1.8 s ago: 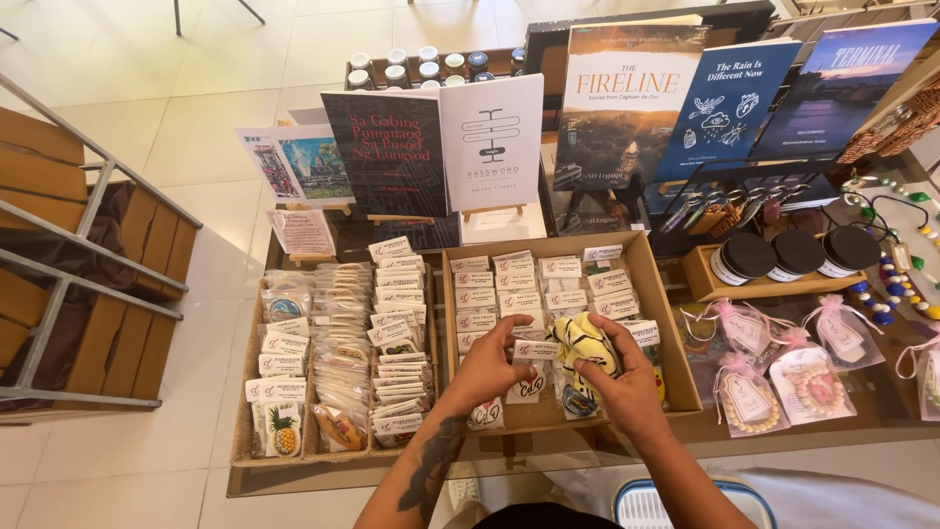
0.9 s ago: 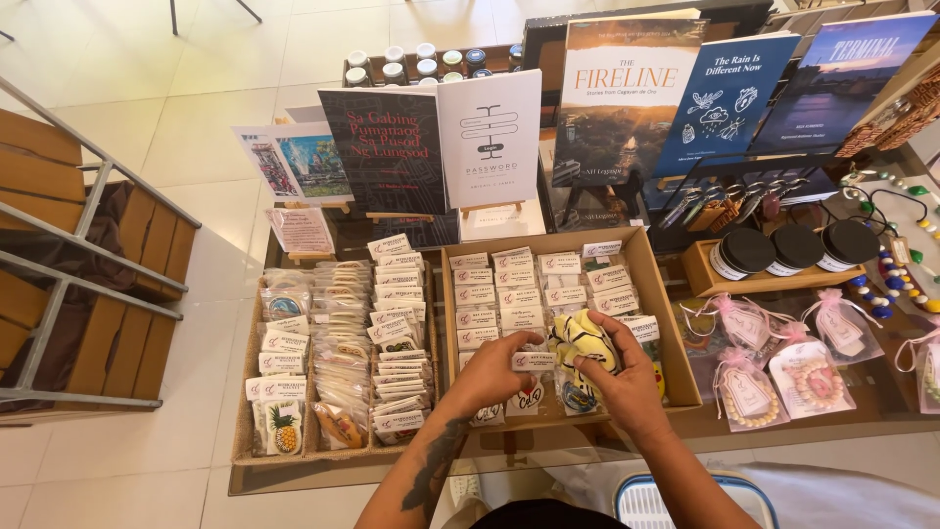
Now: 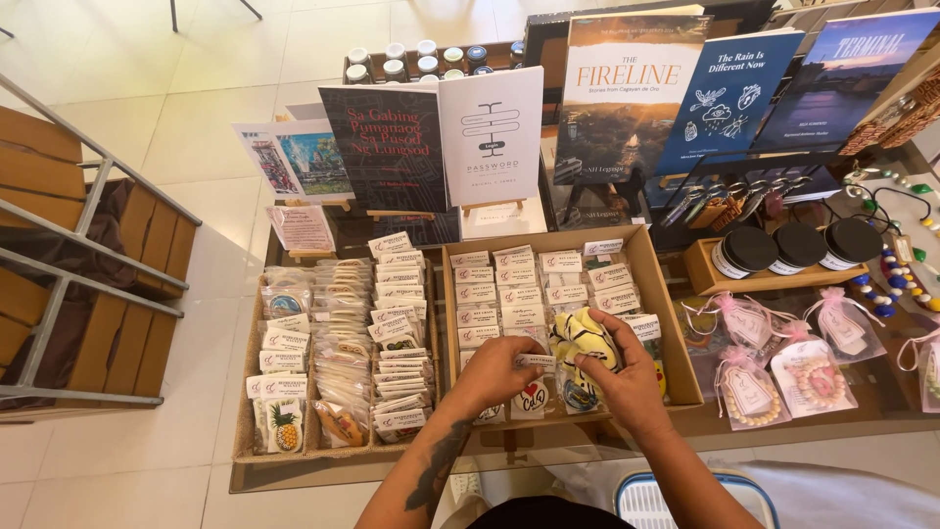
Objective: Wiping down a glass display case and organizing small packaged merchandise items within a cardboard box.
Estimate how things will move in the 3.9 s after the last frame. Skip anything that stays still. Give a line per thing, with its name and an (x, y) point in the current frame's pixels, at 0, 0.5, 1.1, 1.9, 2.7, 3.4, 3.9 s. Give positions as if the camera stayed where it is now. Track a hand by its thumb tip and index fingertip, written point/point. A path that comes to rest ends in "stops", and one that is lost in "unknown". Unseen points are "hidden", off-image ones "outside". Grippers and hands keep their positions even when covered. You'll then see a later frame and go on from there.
yellow cloth with dark stripes: (585, 342) (585, 343) (644, 343) stops
left hand: (541, 372)/(539, 357) (537, 363)/(533, 343) (553, 356)/(552, 332) (556, 360)/(562, 333) (568, 378)/(574, 346) (574, 377)/(565, 348) (568, 380)/(566, 343)
right hand: (577, 360)/(588, 313) (581, 356)/(594, 310) (657, 348)/(675, 308) (645, 349)/(663, 307) stops

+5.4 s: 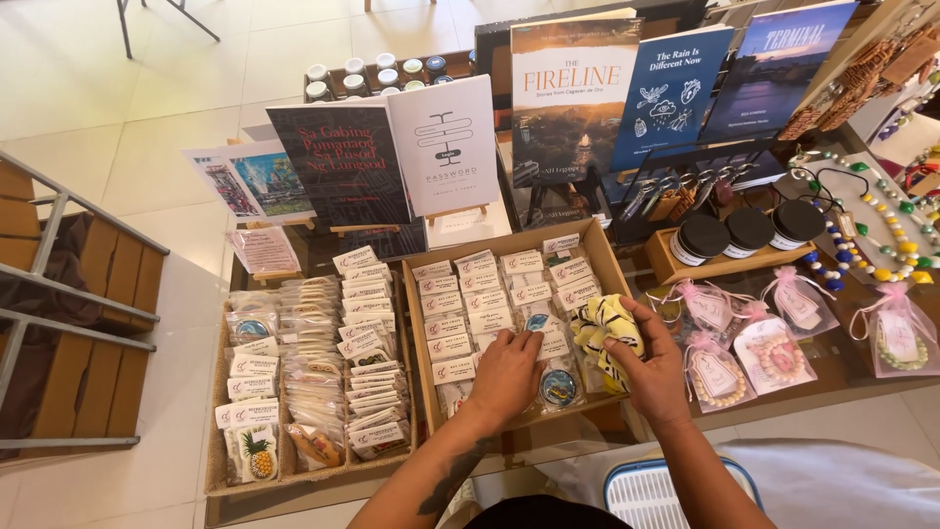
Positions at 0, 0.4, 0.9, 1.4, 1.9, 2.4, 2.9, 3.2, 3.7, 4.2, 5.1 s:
yellow cloth with dark stripes: (607, 338) (607, 334) (604, 332) (619, 319) (523, 342) (539, 330) (558, 340) (558, 329) (552, 332) (555, 342) (559, 346)
packaged round blue souvenir: (557, 381) (557, 381) (557, 381) (538, 360) (521, 315) (527, 342) stops
left hand: (541, 364)/(539, 337) (533, 350)/(542, 334) (540, 357)/(548, 341) (534, 350)/(535, 323) (516, 332)/(520, 313) (523, 339)/(520, 322) (526, 332)/(531, 323) (522, 335)/(528, 322) (520, 333)/(524, 320) stops
right hand: (608, 343)/(622, 300) (608, 340)/(623, 298) (608, 339)/(621, 296) (633, 315)/(640, 282) (528, 379)/(517, 341) (545, 361)/(535, 326) (555, 364)/(557, 321) (556, 359)/(546, 324) (547, 362)/(537, 328) (552, 370)/(547, 336) (551, 374)/(551, 338)

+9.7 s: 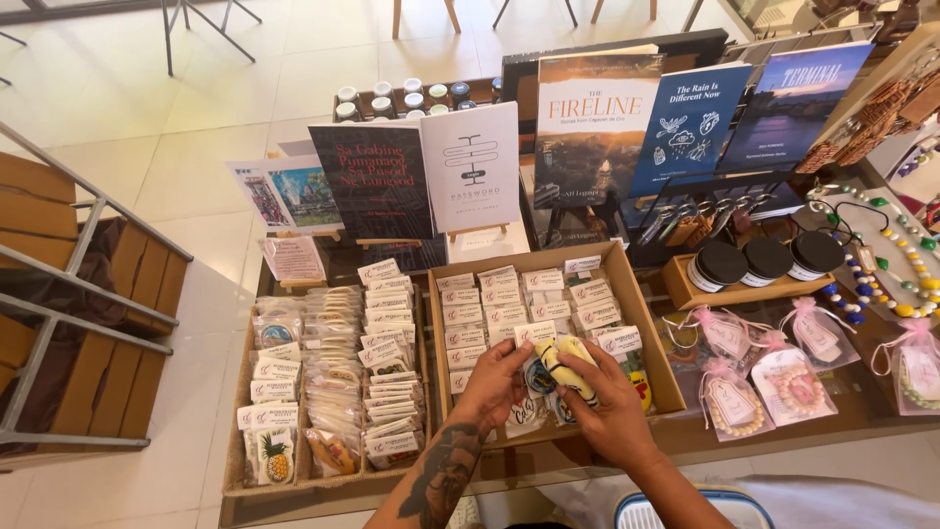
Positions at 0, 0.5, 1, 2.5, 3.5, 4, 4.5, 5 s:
yellow cloth with dark stripes: (568, 366) (567, 366) (565, 366) (567, 363) (578, 352) (561, 357) (588, 349) (597, 351)
right hand: (560, 392)/(560, 356) (563, 391)/(562, 355) (564, 394)/(559, 356) (562, 391)/(560, 354) (577, 382)/(572, 345) (568, 393)/(554, 360) (587, 377)/(583, 341) (604, 354)/(603, 324)

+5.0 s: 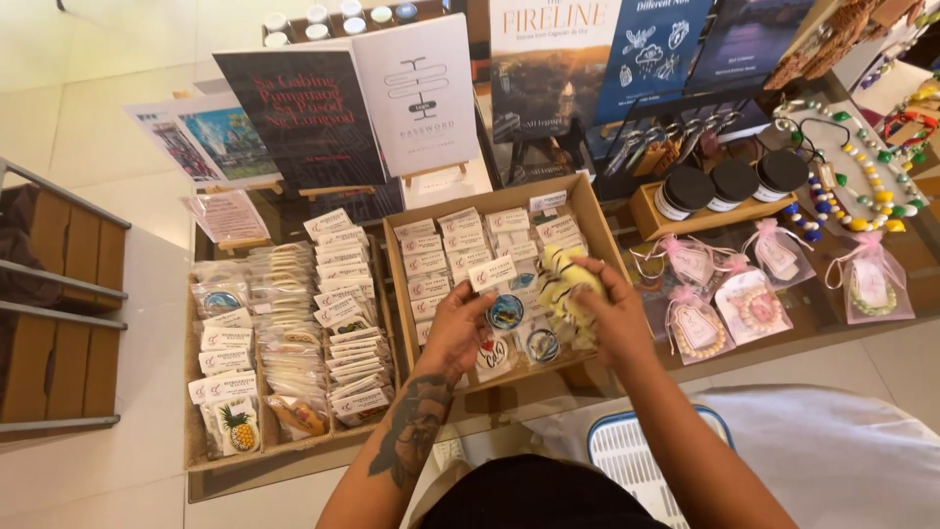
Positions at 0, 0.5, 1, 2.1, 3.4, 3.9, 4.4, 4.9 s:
yellow cloth with dark stripes: (568, 291) (587, 300) (610, 308) (615, 310) stops
packaged round blue souvenir: (501, 298) (535, 320) (541, 329) (554, 327) stops
left hand: (492, 294)/(494, 282) (522, 316)/(525, 301) (519, 323)/(509, 301) (531, 275)/(528, 278) (503, 264)/(497, 253) (502, 259)/(506, 255) (516, 260)/(511, 248) (519, 265)/(511, 248)
right hand: (576, 293)/(574, 262) (583, 265)/(575, 252) (639, 267)/(611, 260) (649, 272)/(618, 260) stops

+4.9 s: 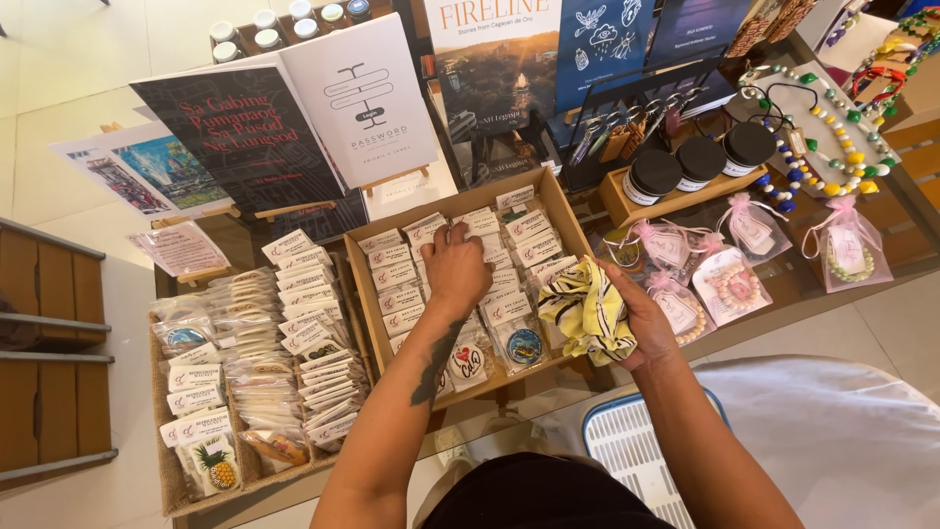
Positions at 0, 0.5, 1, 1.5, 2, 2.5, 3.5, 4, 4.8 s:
yellow cloth with dark stripes: (587, 310) (591, 303) (566, 289) (564, 301) (541, 242) (475, 230) (499, 309) (500, 312) (444, 296)
left hand: (487, 269)/(478, 252) (474, 257)/(472, 245) (489, 261)/(477, 251) (471, 246)/(483, 225) (492, 293)/(485, 260) (497, 304)/(491, 269) (433, 261)/(421, 228) (435, 263)/(422, 228) (465, 363)/(459, 335)
right hand: (615, 269)/(583, 259) (624, 263)/(588, 263) (586, 279)/(574, 239) (576, 290)/(566, 254) (542, 237)/(549, 197) (487, 234)/(478, 198) (498, 313)/(500, 275) (500, 317)/(501, 277) (459, 306)/(439, 273)

